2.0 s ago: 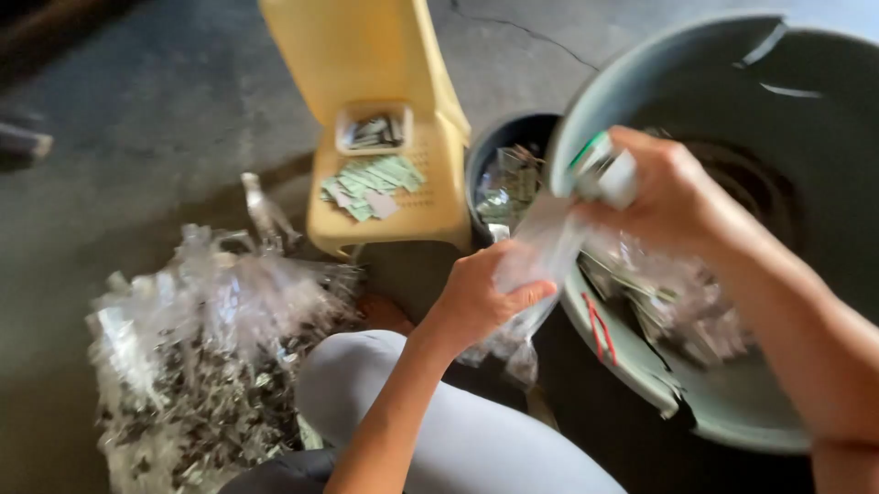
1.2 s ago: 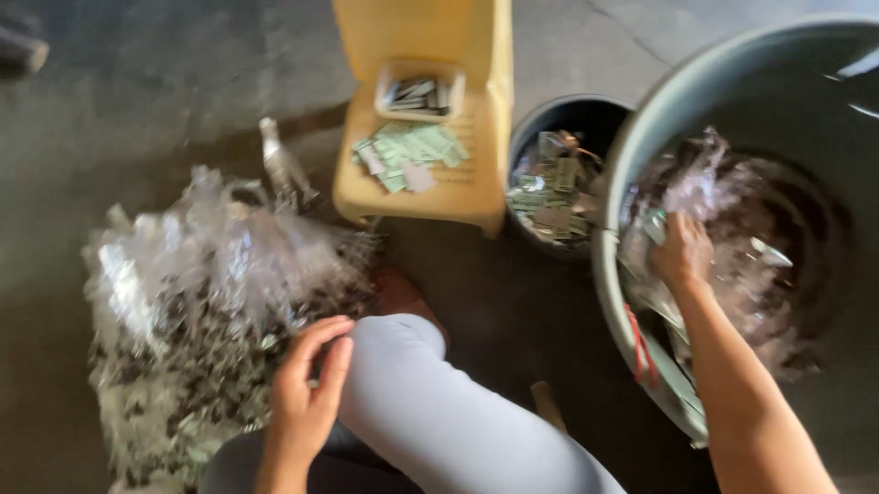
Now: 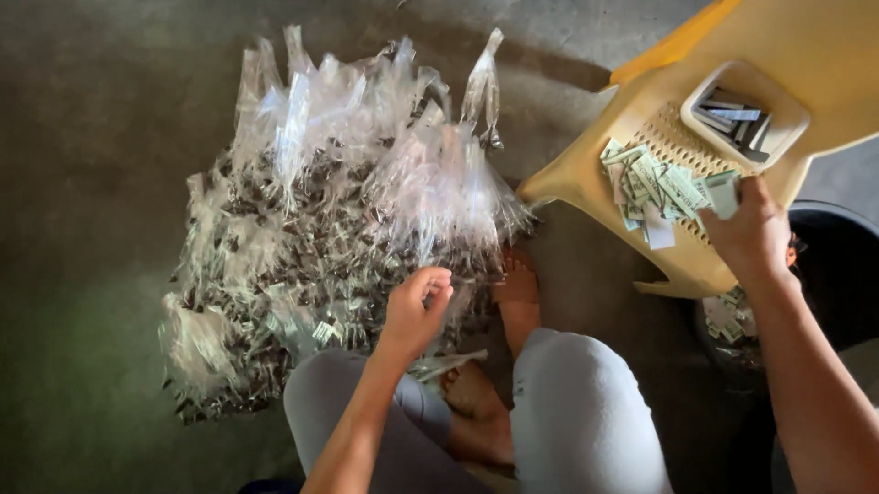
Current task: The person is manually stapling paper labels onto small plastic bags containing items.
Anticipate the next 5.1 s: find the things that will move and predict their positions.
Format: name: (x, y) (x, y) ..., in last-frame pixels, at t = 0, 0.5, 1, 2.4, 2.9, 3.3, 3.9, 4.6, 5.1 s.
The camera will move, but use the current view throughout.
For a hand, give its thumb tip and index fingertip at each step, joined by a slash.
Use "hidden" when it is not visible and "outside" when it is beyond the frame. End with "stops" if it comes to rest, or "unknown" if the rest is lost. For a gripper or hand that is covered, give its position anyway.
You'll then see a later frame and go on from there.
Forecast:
green and white stapler: (722, 195) (704, 197) (759, 228) (735, 184) (618, 126) (605, 162) (554, 169) (603, 203) (602, 205)
bunch of small clear plastic bags: hidden hidden (393, 133) (479, 304) (472, 241) (522, 164) (487, 219) (391, 300) (434, 297)
green paper label: hidden hidden (730, 174) (469, 231) (457, 184) (527, 174) (477, 186) (410, 240) (453, 214)
left hand: (447, 294)/(448, 278) (385, 187)/(389, 179) (375, 151)/(380, 157) (477, 242)/(459, 220) (470, 200)/(457, 186) (396, 143)/(388, 137) (357, 165)/(358, 162) (369, 328)/(276, 192) (410, 275)/(409, 264)
right hand: (702, 215)/(736, 188) (693, 214)/(723, 189) (742, 201)/(748, 191) (638, 154)/(696, 132) (592, 91)/(590, 103) (564, 169)/(578, 146) (513, 189)/(541, 162) (492, 220)/(543, 181) (511, 216)/(550, 195)

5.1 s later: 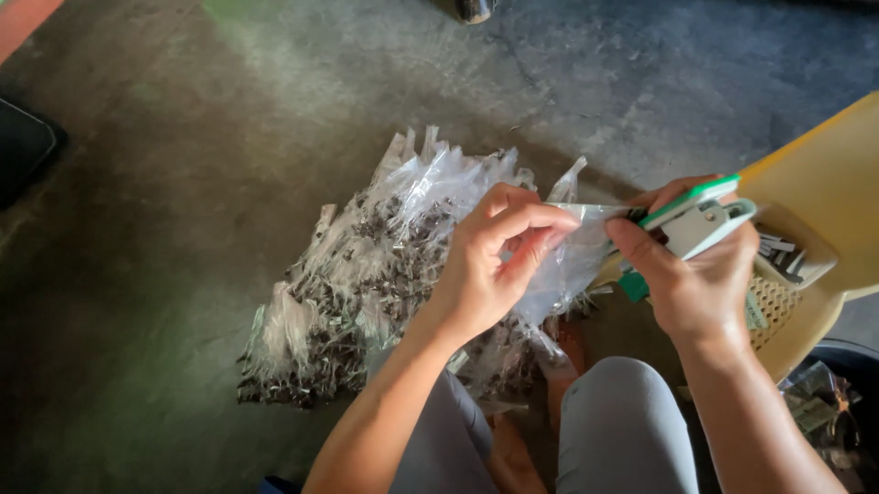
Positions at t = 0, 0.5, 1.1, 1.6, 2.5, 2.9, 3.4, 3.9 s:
green and white stapler: (684, 226) (614, 178) (686, 232) (688, 263) (700, 228) (693, 233) (670, 163) (637, 169)
bunch of small clear plastic bags: (566, 263) (572, 264) (593, 220) (601, 261) (584, 268) (575, 280) (581, 277) (589, 278)
green paper label: (593, 211) (608, 209) (619, 208) (615, 240) hidden hidden (578, 235) (578, 231)
left hand: (562, 238)/(574, 221) (576, 245)/(567, 229) (516, 222)/(517, 212) (484, 231)/(471, 227) (608, 233)/(617, 170) (579, 240)/(602, 224) (596, 261)/(581, 223) (589, 247)/(578, 232)
right hand: (620, 229)/(651, 216) (593, 141)/(599, 183) (651, 229)/(677, 210) (649, 264)/(667, 249) (626, 241)/(665, 213) (631, 242)/(662, 219) (654, 125)/(649, 165) (619, 129)/(620, 174)

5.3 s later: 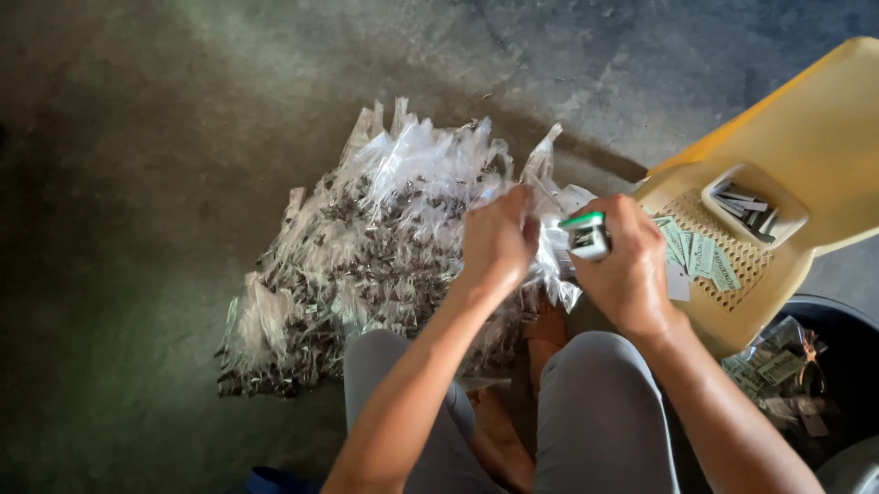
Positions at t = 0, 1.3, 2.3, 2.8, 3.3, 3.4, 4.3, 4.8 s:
green and white stapler: (586, 235) (624, 207) (652, 219) (869, 244) outside outside (728, 258) (746, 275)
bunch of small clear plastic bags: (555, 247) (562, 255) (581, 256) (707, 293) outside outside hidden hidden
green paper label: hidden hidden (583, 233) (783, 245) hidden hidden hidden hidden
left hand: (539, 222)/(530, 196) (561, 226)/(567, 233) (591, 263)/(580, 178) (626, 339)/(617, 323) (555, 329)/(556, 314) (542, 329)/(544, 315) (500, 317)/(501, 303) (514, 246)/(504, 240)
right hand: (569, 232)/(585, 208) (593, 234)/(615, 205) (628, 240)/(636, 215) (821, 283)/(853, 224) outside outside (716, 273)/(746, 264) unknown

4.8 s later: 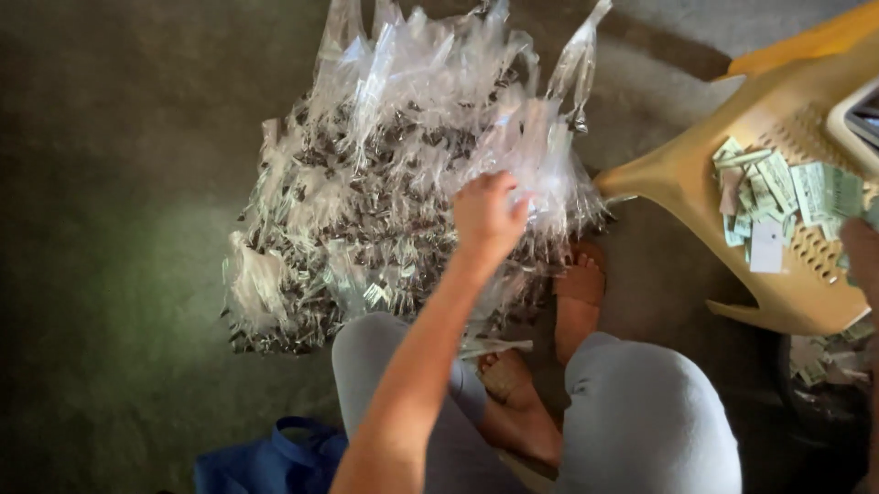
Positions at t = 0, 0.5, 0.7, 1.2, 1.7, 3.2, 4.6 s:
green and white stapler: (843, 232) (872, 266) (816, 224) outside (757, 267) outside outside
bunch of small clear plastic bags: hidden (500, 175) (520, 158) (632, 208) (619, 341) (662, 271) (688, 346)
green paper label: hidden (835, 206) (704, 211) (672, 166) (627, 268) (656, 256) (728, 256)
left hand: (528, 196)/(515, 188) (481, 181)/(474, 188) (510, 163)/(502, 177) (551, 299)/(520, 329) (761, 274)/(635, 304) (581, 263)/(579, 257) (758, 405)/(824, 360)

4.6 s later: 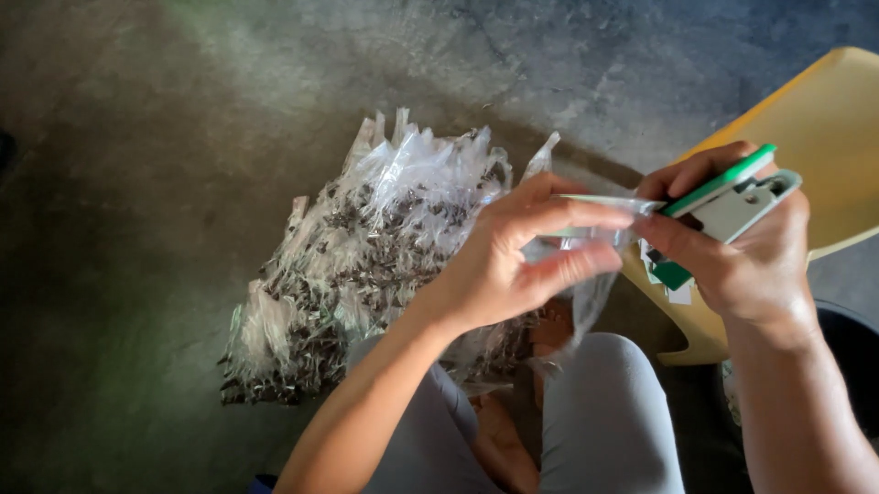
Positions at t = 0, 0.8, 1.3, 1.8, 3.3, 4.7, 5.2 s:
green and white stapler: (717, 209) (658, 178) (726, 229) (700, 250) (658, 152) (730, 243) (653, 236)
bunch of small clear plastic bags: (588, 261) (588, 282) (622, 221) (625, 250) (584, 230) (638, 233) (584, 249)
green paper label: (597, 209) (580, 229) (658, 210) (631, 242) (589, 211) (675, 233) (585, 227)
left hand: (614, 267)/(624, 224) (596, 243)/(588, 223) (541, 180)/(541, 175) (493, 232)/(489, 220) (573, 227)/(575, 208) (511, 272)/(501, 263) (529, 199)/(519, 185)
right hand: (651, 235)/(680, 196) (651, 135)/(646, 165) (696, 223)/(710, 208) (661, 256)/(690, 235) (653, 109)/(649, 126) (697, 240)/(728, 220) (613, 247)/(641, 223)

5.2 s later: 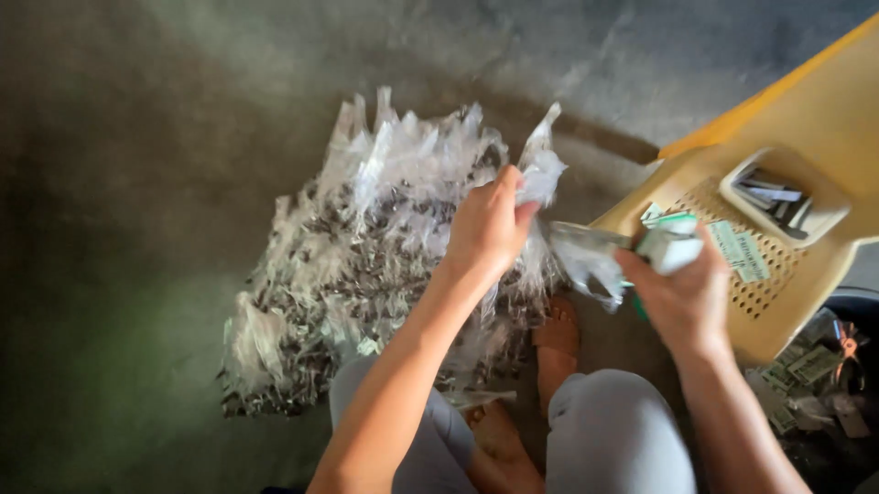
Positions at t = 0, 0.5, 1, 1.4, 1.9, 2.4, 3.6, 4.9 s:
green and white stapler: (669, 247) (703, 225) (724, 243) (687, 160) (652, 167) (700, 212) (647, 273) outside
bunch of small clear plastic bags: (591, 261) (573, 255) (565, 310) (574, 288) (581, 263) (546, 257) (569, 217) outside
green paper label: (591, 236) (586, 236) (580, 237) (572, 237) (577, 230) (556, 209) (582, 255) hidden
left hand: (528, 206)/(515, 192) (599, 248)/(606, 153) (571, 254)/(598, 255) (583, 252)/(587, 231) (585, 245)/(574, 236) (542, 228)/(522, 208) (614, 295)/(550, 153) (501, 350)/(513, 331)
right hand: (623, 258)/(655, 232) (622, 240)/(668, 188) (635, 251)/(684, 217) (665, 103)/(674, 160) (630, 106)/(639, 156) (627, 192)/(664, 188) (609, 265)/(627, 245) outside

